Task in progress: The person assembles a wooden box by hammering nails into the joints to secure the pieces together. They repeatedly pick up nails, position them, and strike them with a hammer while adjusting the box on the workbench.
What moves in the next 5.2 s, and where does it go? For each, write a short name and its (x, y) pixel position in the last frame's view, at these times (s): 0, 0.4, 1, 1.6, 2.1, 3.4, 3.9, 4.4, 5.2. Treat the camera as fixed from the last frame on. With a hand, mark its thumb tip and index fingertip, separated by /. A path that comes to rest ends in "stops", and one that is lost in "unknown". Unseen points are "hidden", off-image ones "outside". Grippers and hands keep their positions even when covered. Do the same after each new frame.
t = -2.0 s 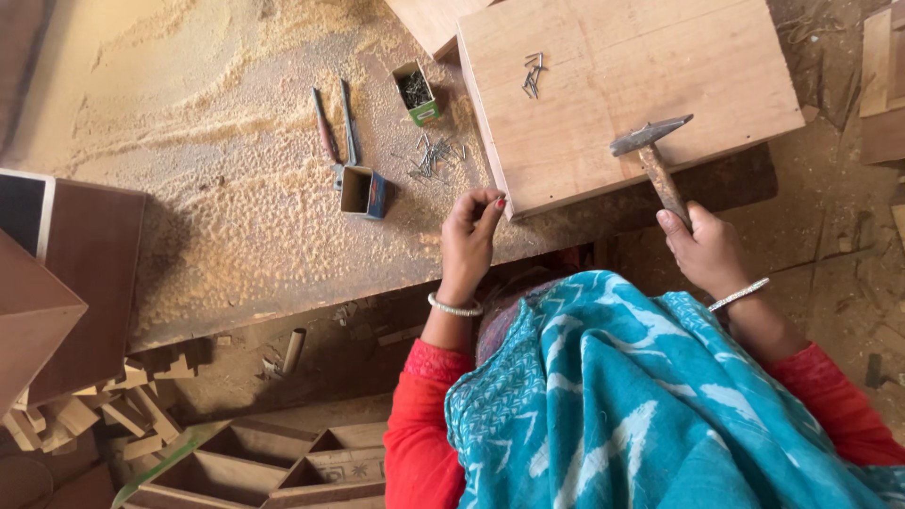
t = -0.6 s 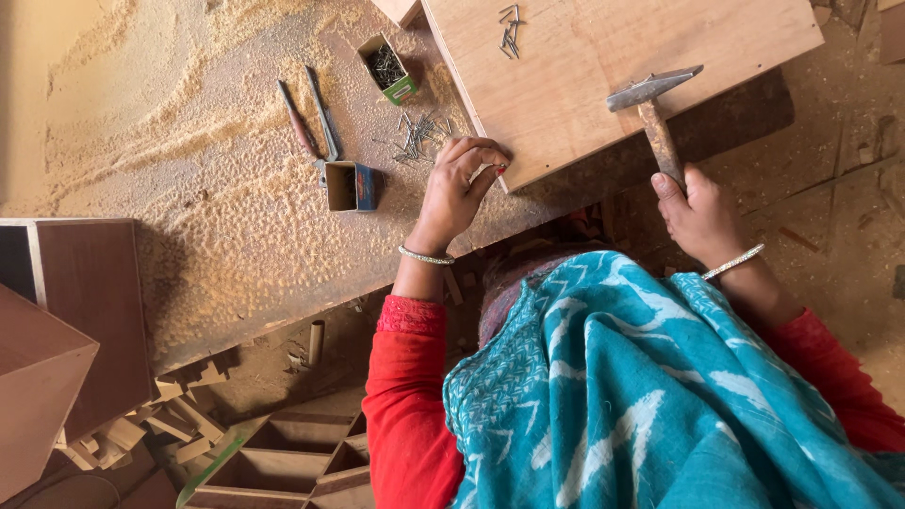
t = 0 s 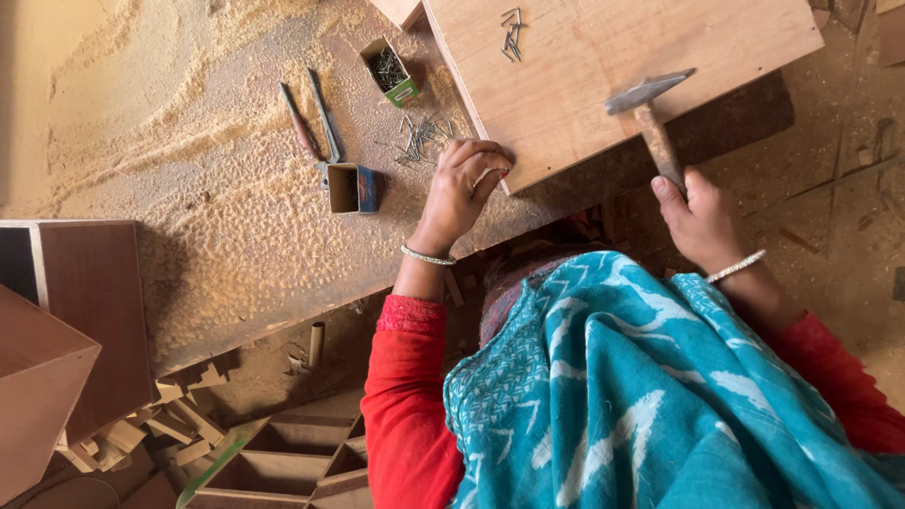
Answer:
wooden-handled hammer: (662, 150) (590, 195) (595, 191) (618, 210) (590, 194) (529, 45) (587, 195) (595, 236) (595, 240)
light plywood box: (608, 64) (608, 64) (608, 64) (614, 63) (606, 59) (607, 50) (614, 66) (622, 73) (631, 84)
left hand: (503, 173)/(503, 164) (504, 172)/(500, 164) (499, 173)/(497, 160) (499, 132)/(459, 85) (494, 132)/(454, 82) (496, 133)/(459, 88) (499, 139)/(465, 90) stops
right hand: (653, 183)/(669, 201) (599, 216)/(615, 205) (603, 213)/(622, 203) (607, 227)/(613, 204) (598, 209)/(609, 194) (478, 70)/(505, 49) (600, 214)/(618, 206) (598, 235)/(614, 225) (599, 244)/(616, 221)

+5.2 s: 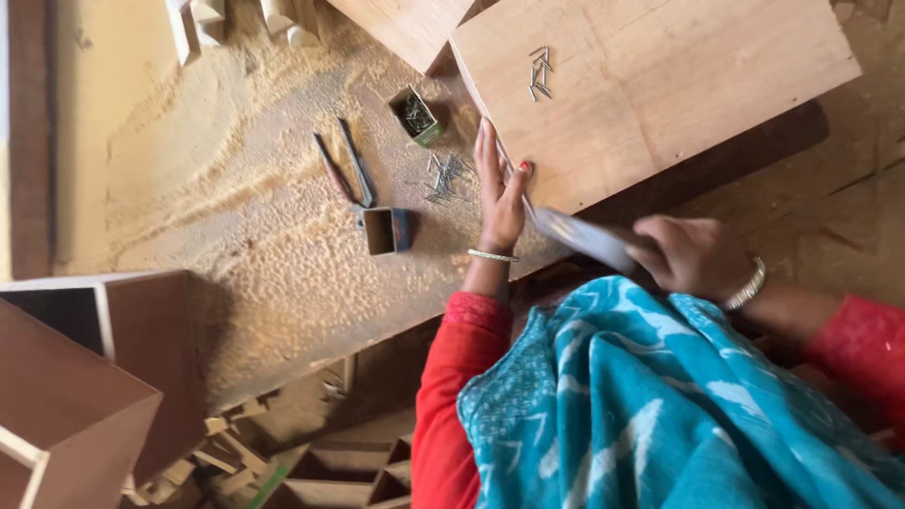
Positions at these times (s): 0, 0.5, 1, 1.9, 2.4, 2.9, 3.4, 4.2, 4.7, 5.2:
wooden-handled hammer: (625, 246) (611, 223) (606, 225) outside outside (748, 97) (811, 146) (808, 96) (805, 84) (798, 86)
light plywood box: (648, 85) (647, 83) (643, 78) (601, 59) (669, 45) (571, 41) (561, 42) (618, 40) (608, 42) (605, 46)
small steel nail: hidden hidden hidden hidden hidden hidden hidden (531, 127) (534, 128) (664, 118)
left hand: (522, 156)/(482, 111) (526, 159)/(487, 114) (525, 158)/(487, 112) (546, 219)/(512, 205) (493, 87)/(486, 81) outside outside (527, 136)/(527, 137) (534, 131)/(535, 132) (661, 120)/(663, 117)
right hand: (630, 249)/(645, 225) (628, 249)/(653, 234) (622, 244)/(645, 227) outside outside (710, 124)/(718, 117) (762, 159)/(763, 161) (748, 120)/(776, 116) (742, 113)/(776, 111) (738, 110)/(772, 105)

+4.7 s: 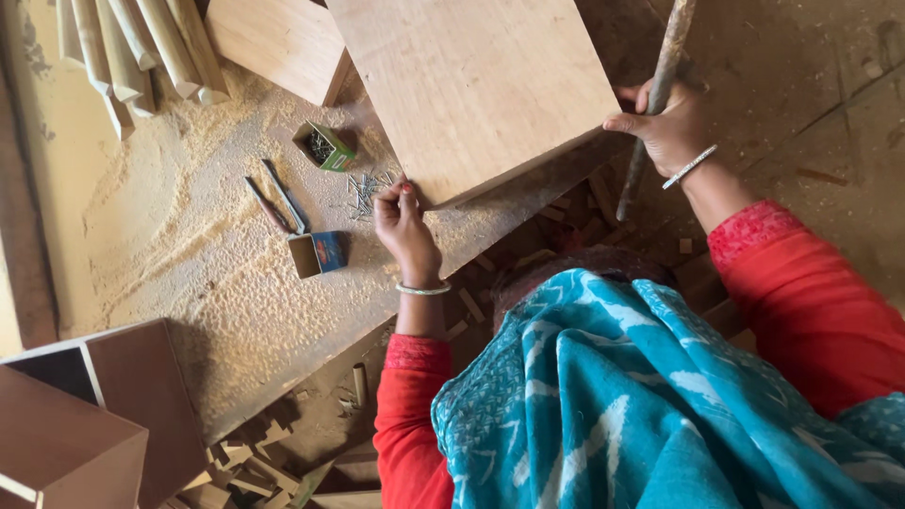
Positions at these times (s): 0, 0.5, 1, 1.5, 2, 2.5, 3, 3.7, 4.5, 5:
wooden-handled hammer: (662, 82) (652, 87) (650, 90) (650, 92) (651, 94) (597, 168) (590, 170) (634, 88) (655, 149) (682, 137)
light plywood box: (470, 78) (465, 84) (467, 83) (467, 85) (469, 87) (472, 87) (470, 83) (453, 77) (455, 105) (474, 86)
small steel nail: (403, 184) (508, 158) (517, 156) (517, 156) (515, 158) (507, 161) hidden hidden hidden (611, 165)
left hand: (404, 186)/(405, 187) (502, 161)/(501, 159) (504, 162)/(503, 153) (504, 160)/(504, 154) (504, 162)/(503, 155) (505, 163)/(501, 152) (504, 164)/(497, 152) (388, 182)/(361, 170) outside outside
right hand: (609, 121)/(642, 113) (601, 121)/(633, 110) (600, 122)/(631, 111) (600, 122)/(631, 113) (601, 120)/(632, 115) (604, 189)/(624, 173) (597, 188)/(627, 176) (594, 125)/(618, 122) (611, 171)/(632, 173) (635, 150)/(663, 155)

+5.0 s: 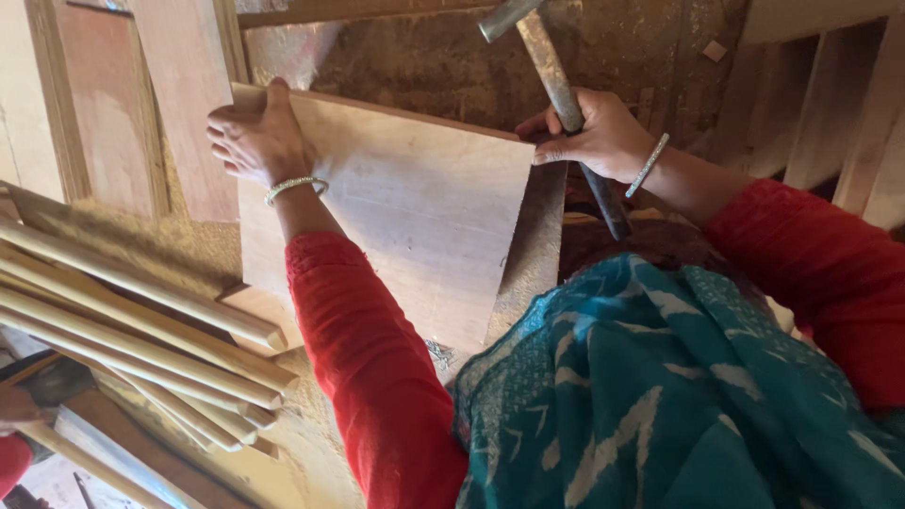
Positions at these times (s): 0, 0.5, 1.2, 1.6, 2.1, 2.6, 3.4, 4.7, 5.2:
wooden-handled hammer: (563, 102) (577, 128) (497, 226) (616, 243) (618, 223) (606, 255) (617, 329) (635, 175) (661, 158)
light plywood box: (393, 215) (393, 211) (390, 210) (379, 212) (376, 215) (370, 224) (371, 226) (394, 232) (394, 232)
left hand: (279, 83)/(230, 106) (264, 78)/(224, 97) (258, 71)/(216, 98) (258, 81)/(215, 104) (258, 77)/(220, 104) (261, 79)/(220, 104) (266, 77)/(221, 105) (309, 184)/(309, 187) (333, 197)/(316, 192)
right hand: (539, 150)/(563, 132) (548, 190)/(577, 160) (521, 252)/(539, 217) (617, 267)/(623, 237) (614, 240)/(629, 224) (595, 288)/(616, 264) (610, 305)/(626, 274) (652, 205)/(674, 198) (679, 183)/(699, 173)

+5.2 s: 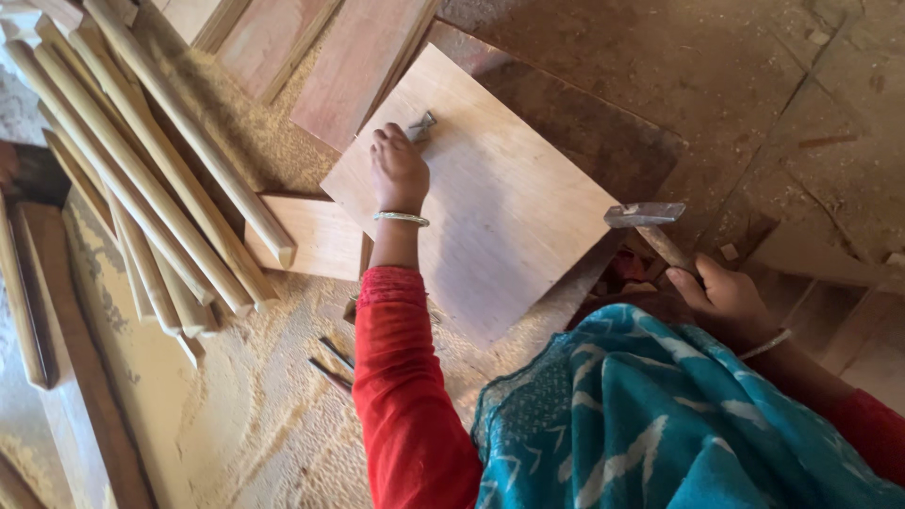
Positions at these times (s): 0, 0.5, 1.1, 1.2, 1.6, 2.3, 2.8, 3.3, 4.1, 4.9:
wooden-handled hammer: (667, 250) (696, 216) (706, 213) (708, 212) (708, 211) (690, 194) (690, 185) (630, 164) (632, 203) (668, 252)
light plywood box: (474, 195) (474, 195) (474, 195) (474, 195) (474, 195) (453, 165) (451, 166) (447, 169) (474, 212) (463, 210)
small steel nail: hidden (489, 212) (579, 194) (580, 194) (583, 195) (576, 198) hidden hidden hidden hidden
left hand: (404, 146)/(394, 134) (487, 217)/(487, 207) (576, 196)/(575, 189) (575, 197)/(575, 189) (578, 196)/(576, 189) (579, 199)/(575, 191) (587, 200)/(565, 175) (574, 203)/(560, 173) (465, 72)/(418, 64) (452, 66)/(424, 56)
right hand: (673, 273)/(688, 277) (704, 241)/(723, 253) (719, 234)/(737, 244) (722, 233)/(739, 244) (722, 233)/(743, 244) (675, 210)/(709, 199) (685, 200)/(720, 191) (625, 211)/(635, 189) (618, 238)/(631, 226) (659, 267)/(666, 255)

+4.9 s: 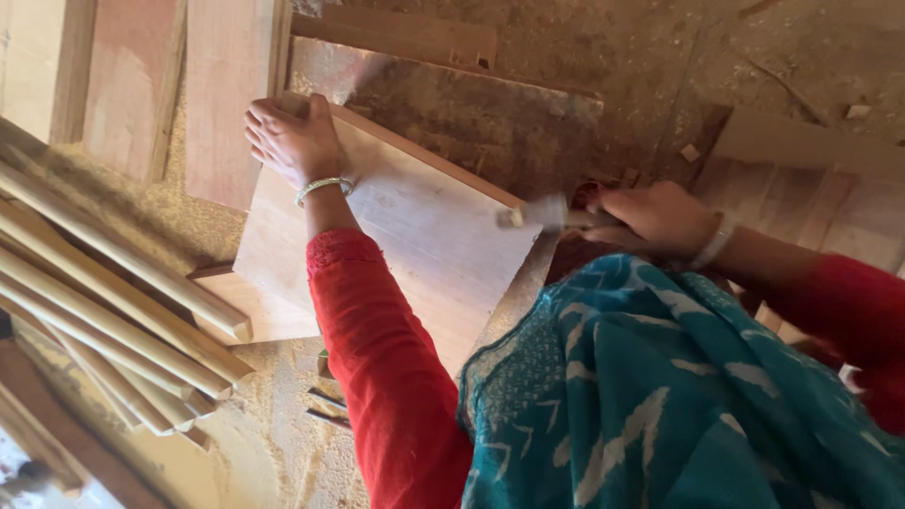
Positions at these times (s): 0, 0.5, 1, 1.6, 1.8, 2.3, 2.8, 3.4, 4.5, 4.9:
wooden-handled hammer: (601, 221) (651, 243) (676, 297) (651, 233) (649, 253) (660, 217) (613, 189) (493, 182) (299, 142) (329, 149)
light plywood box: (393, 238) (390, 233) (395, 234) (396, 235) (394, 223) (401, 236) (404, 225) (403, 215) (438, 200) (420, 175)
left hand: (313, 101)/(279, 104) (311, 99)/(279, 102) (313, 96)/(277, 103) (307, 91)/(270, 98) (304, 88)/(271, 97) (308, 90)/(269, 100) (203, 158)/(223, 139) (280, 229)/(269, 229) (511, 286)/(510, 297) (511, 259)/(523, 261)
right hand: (595, 241)/(601, 221) (641, 269)/(661, 261) (653, 274)/(670, 257) (645, 256)/(664, 236) (653, 252)/(667, 237) (645, 226)/(667, 218) (617, 219)/(641, 210) (518, 210)/(516, 197) (312, 147)/(316, 128) (351, 159)/(343, 139)

